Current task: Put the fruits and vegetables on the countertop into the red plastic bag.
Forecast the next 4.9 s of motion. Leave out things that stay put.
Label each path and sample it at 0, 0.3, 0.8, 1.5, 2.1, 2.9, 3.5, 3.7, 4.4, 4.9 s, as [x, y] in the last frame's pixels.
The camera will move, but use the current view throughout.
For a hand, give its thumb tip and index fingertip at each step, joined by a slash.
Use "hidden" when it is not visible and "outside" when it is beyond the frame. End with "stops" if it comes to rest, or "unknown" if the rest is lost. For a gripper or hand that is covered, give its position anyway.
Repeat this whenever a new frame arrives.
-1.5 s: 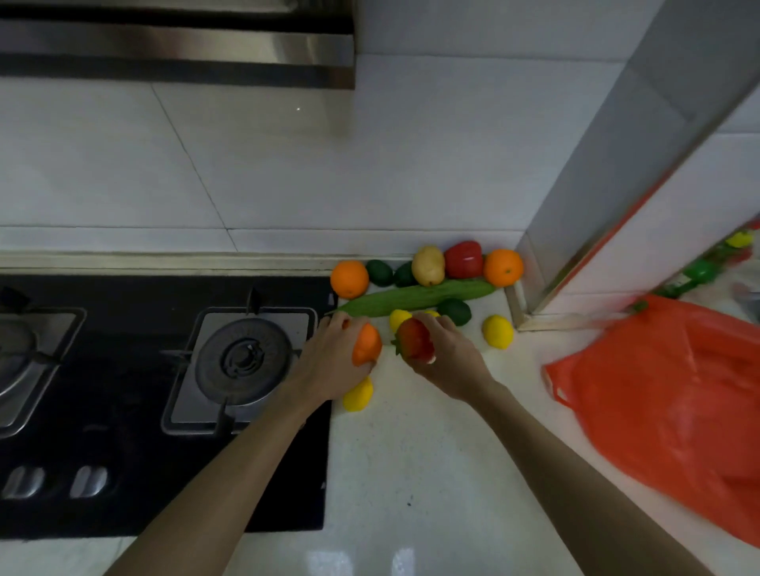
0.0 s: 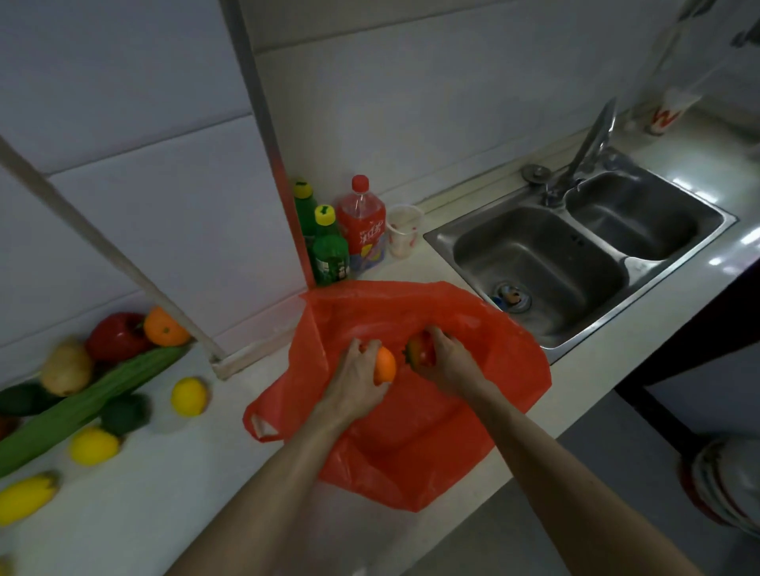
orange: [381, 365] [336, 372] [343, 375] stops
red pomegranate: [420, 349] [393, 362] [388, 367] stops
yellow lemon: outside outside outside outside outside outside [360, 369] [377, 396] [376, 408] [372, 411]
yellow lemon: [94, 445] [94, 445] [94, 445] [94, 445] [83, 455] [58, 421] [417, 331] [426, 350] [420, 369] [419, 375]
left hand: [391, 382]/[379, 342] [341, 388]/[335, 347] [356, 371]/[351, 335] outside outside outside [364, 387]/[360, 342] [385, 410]/[386, 374] [377, 406]/[370, 366] [148, 410]/[135, 388]
right hand: [410, 362]/[422, 329] [381, 378]/[392, 338] [381, 367]/[393, 325] [78, 557]/[72, 512] [68, 481]/[42, 448] [49, 456]/[25, 417] [404, 357]/[417, 317] [416, 369]/[425, 333] [405, 372]/[415, 332] [177, 360]/[174, 319]

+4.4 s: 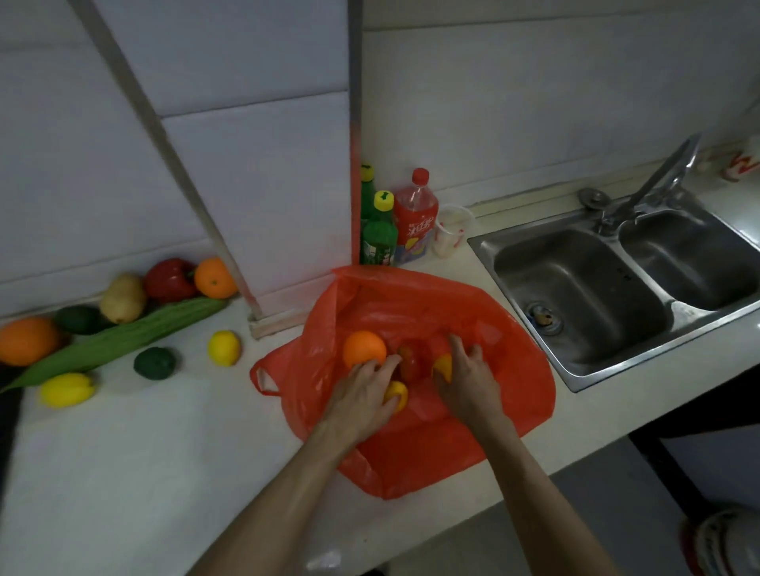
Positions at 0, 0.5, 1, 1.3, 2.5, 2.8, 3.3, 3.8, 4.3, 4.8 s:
yellow lemon: [224, 348] [224, 348] [224, 348] [219, 351] [439, 338] stops
dark green lime: [156, 362] [156, 362] [156, 362] [151, 357] [392, 332] [395, 323] [396, 332] [392, 332] stops
left hand: [400, 394]/[400, 355] [198, 350]/[189, 327] [138, 381]/[140, 350] [158, 375]/[162, 349] [402, 351]/[408, 319] [402, 336]/[407, 314] [396, 342]/[399, 317] [310, 344]/[314, 311] [45, 404]/[39, 384] [77, 396]/[72, 372]
right hand: [431, 367]/[448, 330] [236, 308]/[239, 271] [196, 347]/[192, 319] [210, 363]/[205, 332] [430, 352]/[438, 314] [436, 342]/[440, 311] [436, 349]/[437, 318] [337, 333]/[342, 308] [102, 349]/[105, 318] [104, 324]/[93, 285]

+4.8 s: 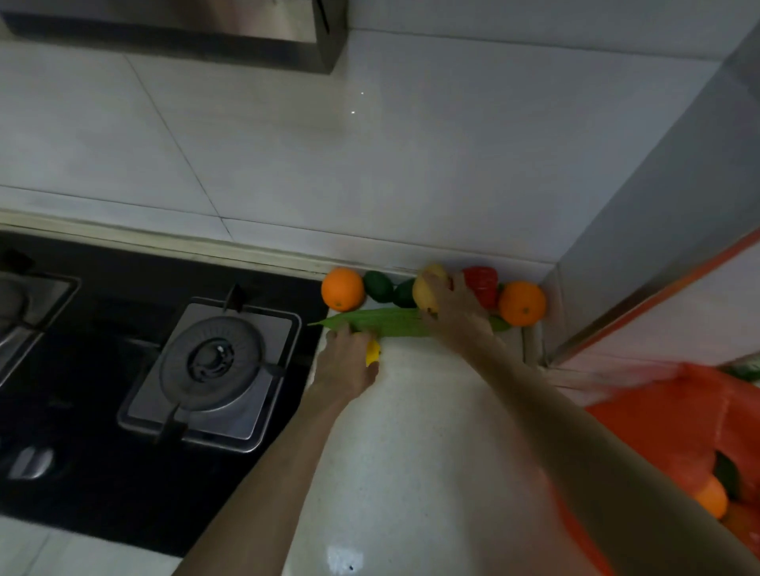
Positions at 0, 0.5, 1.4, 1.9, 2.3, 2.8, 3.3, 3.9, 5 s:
yellow lemon: [370, 352] [376, 347] outside [706, 439] [686, 428] stops
potato: [429, 287] [447, 288] outside outside outside stops
orange: [343, 289] [343, 289] [343, 289] [343, 289] [343, 289] [343, 289] [343, 289] [353, 284] outside
red bell pepper: [480, 285] [480, 285] [480, 285] [480, 285] [480, 285] [480, 285] [480, 285] [470, 281] outside
left hand: [375, 363]/[373, 336] [380, 363]/[381, 333] outside [717, 468]/[742, 438] outside [504, 473]/[508, 445] [339, 317]/[336, 302] [360, 300]/[356, 267] outside
right hand: [423, 309]/[428, 269] [444, 316]/[450, 279] outside outside outside [575, 481]/[576, 432] [463, 298]/[471, 284] [468, 298]/[469, 263] outside

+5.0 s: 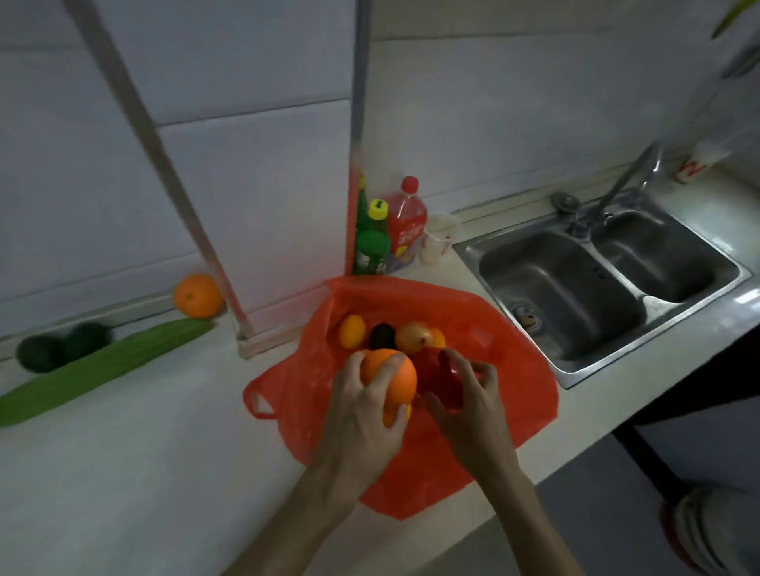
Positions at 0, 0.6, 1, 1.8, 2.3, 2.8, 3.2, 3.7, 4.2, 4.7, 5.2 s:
orange: [389, 378] [350, 402] [347, 412] stops
dark green lime: [40, 353] [40, 353] [40, 353] [40, 353] [40, 353] [32, 352] [12, 355] [279, 376] [367, 341] [364, 316] [324, 323]
dark green lime: [87, 341] [87, 341] [87, 341] [87, 341] [87, 341] [83, 342] [115, 349] [360, 392] [397, 330] [391, 333] [398, 333]
left hand: [408, 401]/[401, 346] [370, 421]/[362, 376] [357, 401]/[347, 370] [72, 469]/[67, 455] [14, 372]/outside [32, 361]/[28, 327] [23, 379]/[14, 331] [294, 402]/[297, 357] [369, 364]/[379, 330] [365, 328]/[369, 305] [182, 385]/[182, 364]
right hand: [423, 391]/[443, 354] [425, 378]/[437, 337] [437, 373]/[452, 331] [158, 433]/[152, 398] [66, 352]/[69, 311] [60, 353]/[66, 330] [88, 373]/[88, 332] [344, 421]/[347, 368] [408, 342]/[401, 308] [402, 332]/[397, 304] [262, 373]/[261, 360]

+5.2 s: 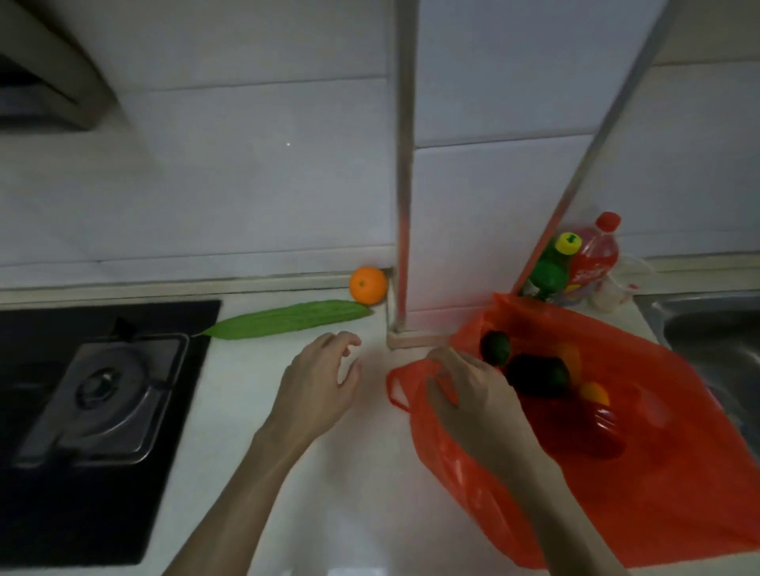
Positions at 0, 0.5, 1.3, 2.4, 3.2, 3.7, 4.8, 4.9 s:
long green gourd: [287, 318] [287, 318] [273, 327] [201, 441] [246, 434] [360, 455] [512, 422] [512, 425]
orange: [368, 285] [368, 285] [346, 286] [357, 439] [312, 417] [496, 427] [592, 369] [591, 375]
left hand: [357, 360]/[361, 343] [269, 323]/[271, 286] [262, 329]/[277, 305] [203, 454]/[202, 416] [249, 431]/[240, 382] [375, 461]/[391, 376] [551, 423]/[547, 364] [547, 429]/[546, 370]
right hand: [428, 375]/[426, 362] [329, 295]/[344, 273] [340, 300]/[344, 269] [343, 480]/[349, 421] [288, 453]/[298, 400] [470, 471]/[513, 417] [608, 389]/[627, 347] [609, 396]/[627, 352]

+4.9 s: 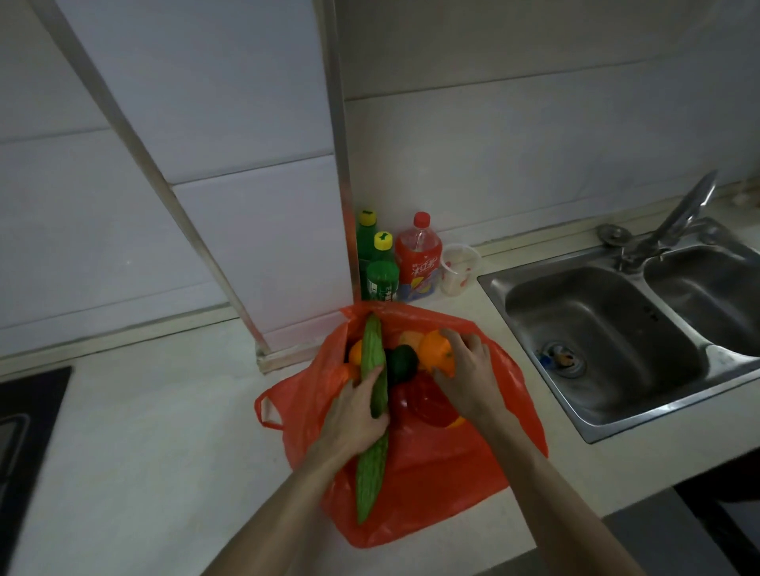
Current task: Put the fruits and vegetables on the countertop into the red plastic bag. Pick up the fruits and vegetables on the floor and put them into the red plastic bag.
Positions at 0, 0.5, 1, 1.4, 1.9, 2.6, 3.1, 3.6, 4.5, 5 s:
orange: [437, 353] [441, 371] [441, 371] [441, 371] hidden hidden hidden hidden hidden hidden
left hand: [389, 411]/[384, 358] [390, 415]/[393, 386] outside outside outside outside outside outside outside outside
right hand: [436, 368]/[444, 327] [450, 440]/[459, 404] outside outside unknown

